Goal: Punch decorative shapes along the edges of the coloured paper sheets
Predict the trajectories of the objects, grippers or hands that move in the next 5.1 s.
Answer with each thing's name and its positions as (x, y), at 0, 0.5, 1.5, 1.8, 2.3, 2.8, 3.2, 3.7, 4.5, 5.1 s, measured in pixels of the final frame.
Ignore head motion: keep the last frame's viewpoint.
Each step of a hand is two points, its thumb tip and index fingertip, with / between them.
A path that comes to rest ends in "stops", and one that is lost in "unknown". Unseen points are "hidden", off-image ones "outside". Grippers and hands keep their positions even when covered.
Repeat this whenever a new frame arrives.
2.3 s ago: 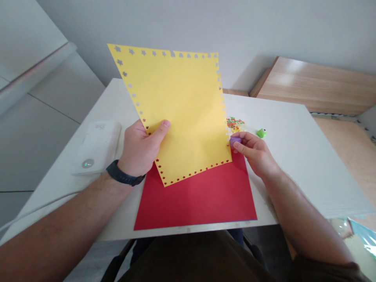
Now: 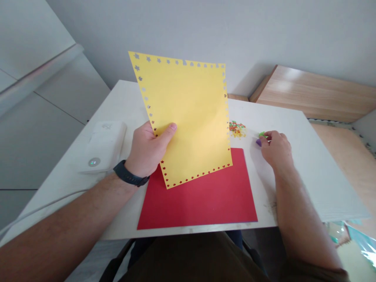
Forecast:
yellow paper sheet with punched edges: (189, 117) (190, 118) hidden hidden hidden (168, 103) (178, 118) (181, 121) stops
red craft punch: hidden hidden hidden (182, 117) (199, 123) (219, 132) (240, 140) (234, 143) stops
right hand: (262, 137)/(263, 136) (265, 137)/(272, 131) (186, 143)/(186, 134) (179, 128)/(182, 116) (178, 121)/(177, 115) unknown

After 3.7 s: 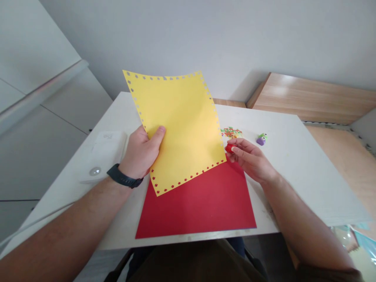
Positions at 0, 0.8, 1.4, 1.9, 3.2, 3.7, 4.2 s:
red craft punch: (230, 148) (230, 150) (230, 150) (229, 150) (225, 155) stops
right hand: (234, 148)/(230, 143) (231, 150)/(227, 145) (232, 149)/(229, 145) (230, 150)/(228, 146) (225, 156)/(223, 149) (224, 157)/(222, 150) (223, 162)/(221, 153)

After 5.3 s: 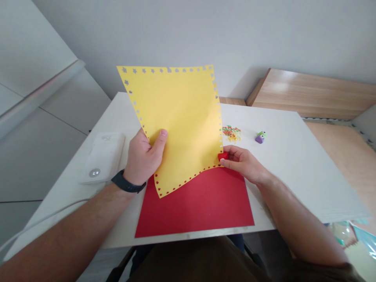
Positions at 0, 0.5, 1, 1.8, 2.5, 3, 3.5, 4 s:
right hand: (220, 161)/(218, 154) (219, 161)/(218, 152) (218, 162)/(219, 152) (220, 159)/(230, 153) (221, 158)/(238, 156) stops

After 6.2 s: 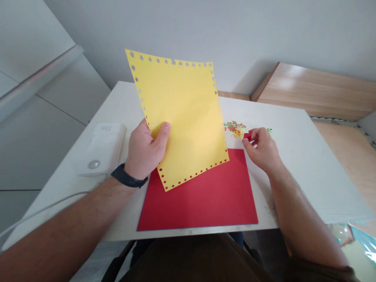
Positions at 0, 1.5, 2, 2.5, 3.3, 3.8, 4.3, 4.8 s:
yellow paper sheet with punched edges: (183, 119) (150, 96) hidden hidden (137, 78) (151, 90) (160, 100) (177, 119)
red craft punch: (247, 137) (268, 138) (268, 140) (270, 142) (275, 144) stops
left hand: (171, 125)/(170, 112) (135, 104)/(136, 99) unknown
right hand: (245, 140)/(252, 139) (264, 137)/(264, 138) (264, 140)/(265, 134) (262, 134)/(271, 125) (239, 129)/(244, 120) unknown

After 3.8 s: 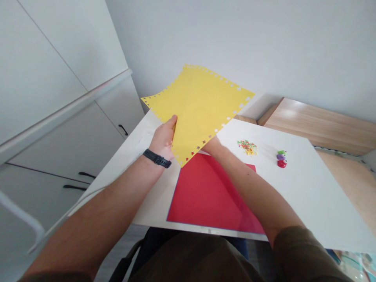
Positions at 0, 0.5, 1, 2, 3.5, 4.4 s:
yellow paper sheet with punched edges: (194, 110) (200, 117) (210, 132) (208, 130) (211, 129) (211, 128)
red craft punch: hidden hidden (255, 150) (247, 158) (243, 164) (244, 163)
left hand: (180, 116)/(189, 114) (187, 118)/(191, 113) (201, 127)/(201, 122) (203, 129)/(202, 125) stops

